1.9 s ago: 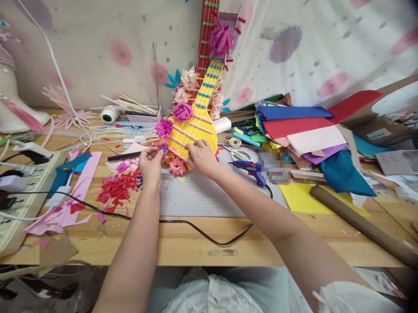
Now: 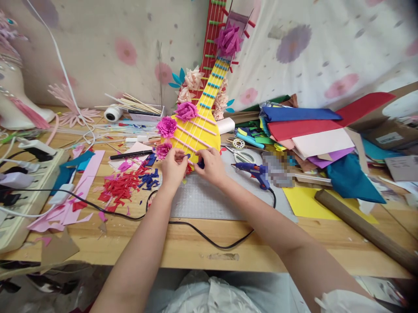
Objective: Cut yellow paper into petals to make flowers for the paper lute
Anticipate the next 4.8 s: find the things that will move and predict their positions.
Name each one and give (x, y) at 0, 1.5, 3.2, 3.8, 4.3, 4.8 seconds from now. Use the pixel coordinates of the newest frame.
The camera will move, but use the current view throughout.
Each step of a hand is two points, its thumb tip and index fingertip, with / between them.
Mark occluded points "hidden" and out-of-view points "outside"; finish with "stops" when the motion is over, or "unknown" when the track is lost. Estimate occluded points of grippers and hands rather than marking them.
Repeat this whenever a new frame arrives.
small blue paper petal: hidden hidden (239, 189) (239, 189) (241, 191) (235, 181)
left hand: (187, 157)/(184, 153) (195, 160)/(198, 155) (189, 151)/(187, 140) (232, 184)/(239, 174) (240, 195)/(242, 179) (235, 183)/(231, 172)
right hand: (195, 164)/(195, 156) (205, 165)/(200, 155) (244, 184)/(232, 177) (245, 188)/(234, 180) (247, 193)/(237, 184) (238, 182)/(239, 173)

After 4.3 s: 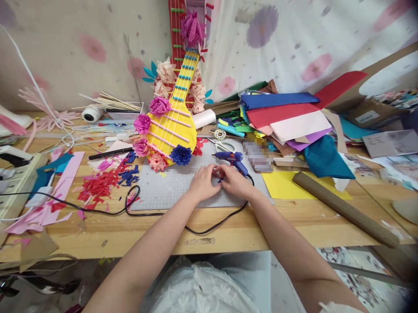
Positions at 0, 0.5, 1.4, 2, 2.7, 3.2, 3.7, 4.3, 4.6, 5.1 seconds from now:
small blue paper petal: (219, 180) (213, 171) (209, 166) (207, 165) (207, 166) (208, 166) (207, 166) (208, 166) (210, 167) (212, 163)
left hand: (219, 184)/(219, 169) (213, 173)/(209, 162) (206, 165)/(205, 165) (206, 166)/(204, 165) (205, 167)/(204, 165) (205, 167)/(204, 165) (205, 167)/(204, 166) (206, 167)/(204, 166) (207, 168)/(206, 167) (209, 162)/(207, 163)
right hand: (225, 182)/(216, 174) (216, 172)/(216, 163) (226, 161)/(230, 164) (229, 170)/(230, 170) (227, 170)/(225, 167) (227, 171)/(225, 167) (227, 171)/(226, 167) (227, 170)/(225, 165) (228, 166)/(228, 165) (224, 164)/(230, 159)

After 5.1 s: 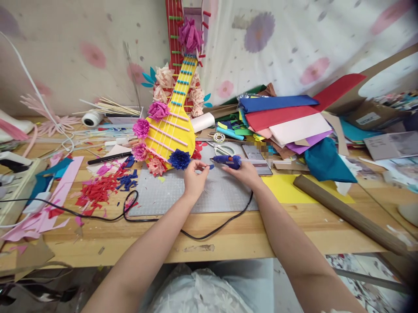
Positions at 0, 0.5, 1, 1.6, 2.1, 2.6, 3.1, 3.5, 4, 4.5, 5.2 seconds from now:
small blue paper petal: (211, 167) (196, 152) (189, 154) (187, 155) (191, 144) (195, 144) (194, 165) (192, 173) (180, 172) (181, 170) (178, 168)
left hand: (208, 167)/(205, 167) (195, 153)/(188, 156) (189, 157)/(183, 160) (187, 156)/(177, 153) (155, 143)/(151, 139) (169, 149)/(177, 146) (178, 174)/(181, 149) (178, 166)/(185, 146) (179, 163)/(183, 139) (180, 164)/(183, 139) (180, 159)/(181, 139)
right hand: (223, 168)/(229, 162) (212, 170)/(217, 169) (190, 157)/(194, 157) (187, 156)/(191, 156) (189, 145)/(194, 145) (198, 145)/(197, 145) (196, 166)/(201, 162) (193, 173)/(202, 170) (182, 174)/(189, 171) (182, 171)/(190, 169) (181, 169)/(190, 166)

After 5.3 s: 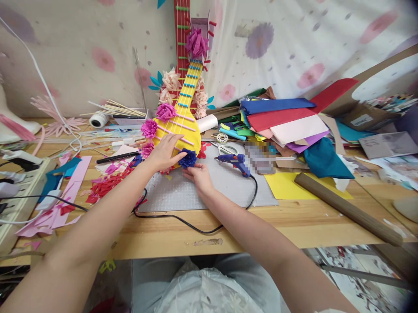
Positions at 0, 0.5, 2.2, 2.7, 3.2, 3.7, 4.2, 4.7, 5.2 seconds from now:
white-handled scissors: (224, 149) (224, 149) (224, 149) (218, 141) (237, 126) (214, 159) (226, 171) (213, 180) (215, 176)
left hand: (185, 154)/(185, 137) (177, 152)/(178, 139) (151, 148)/(148, 145) (149, 150)/(144, 146) (187, 159)/(182, 155) (174, 142)/(172, 146) (178, 156)/(172, 153) (171, 168)/(169, 172) (160, 168)/(155, 173)

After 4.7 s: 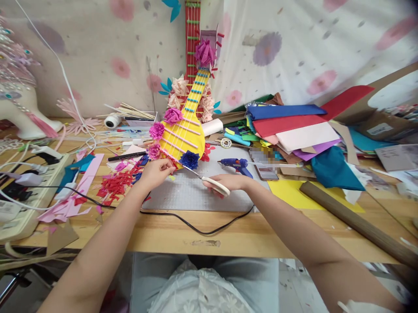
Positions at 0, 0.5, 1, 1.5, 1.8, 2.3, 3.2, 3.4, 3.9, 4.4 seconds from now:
white-handled scissors: (209, 181) (209, 176) (224, 174) (226, 174) (227, 175) (227, 174) (228, 174) (227, 174) (224, 178) (223, 177)
left hand: (175, 169)/(173, 173) (164, 168)/(159, 172) (200, 166)/(200, 158) (199, 160)/(200, 161) (199, 150)/(198, 151) (198, 158)/(199, 155) (195, 146)/(194, 146) (196, 141)/(195, 142) (181, 140)/(181, 139) (200, 159)/(197, 154)
right hand: (202, 186)/(211, 192) (206, 178)/(213, 186) (216, 176)/(221, 180) (217, 176)/(221, 180) (218, 175)/(222, 180) (218, 176)/(221, 180) (219, 175)/(221, 179) (219, 175)/(221, 179) (216, 180)/(221, 184) (215, 179)/(221, 182)

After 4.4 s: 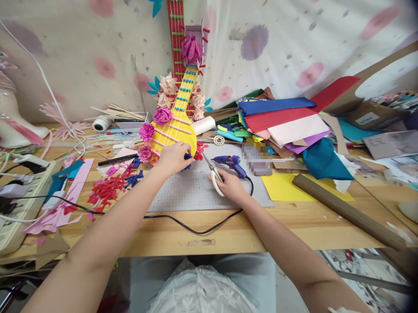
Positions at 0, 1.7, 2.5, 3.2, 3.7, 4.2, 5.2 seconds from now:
white-handled scissors: (214, 176) (212, 176) (207, 173) (203, 170) (202, 169) (207, 170) (207, 170)
left hand: (192, 159)/(188, 153) (126, 157)/(124, 156) (158, 158)/(158, 159) (164, 164)/(160, 163) (163, 163)/(161, 164) (152, 154)/(153, 156) (156, 156)/(156, 158)
right hand: (209, 178)/(215, 180) (207, 179)/(213, 182) (201, 175)/(208, 178) (197, 173)/(205, 175) (197, 171)/(203, 174) (202, 170)/(207, 175) (202, 170)/(207, 174)

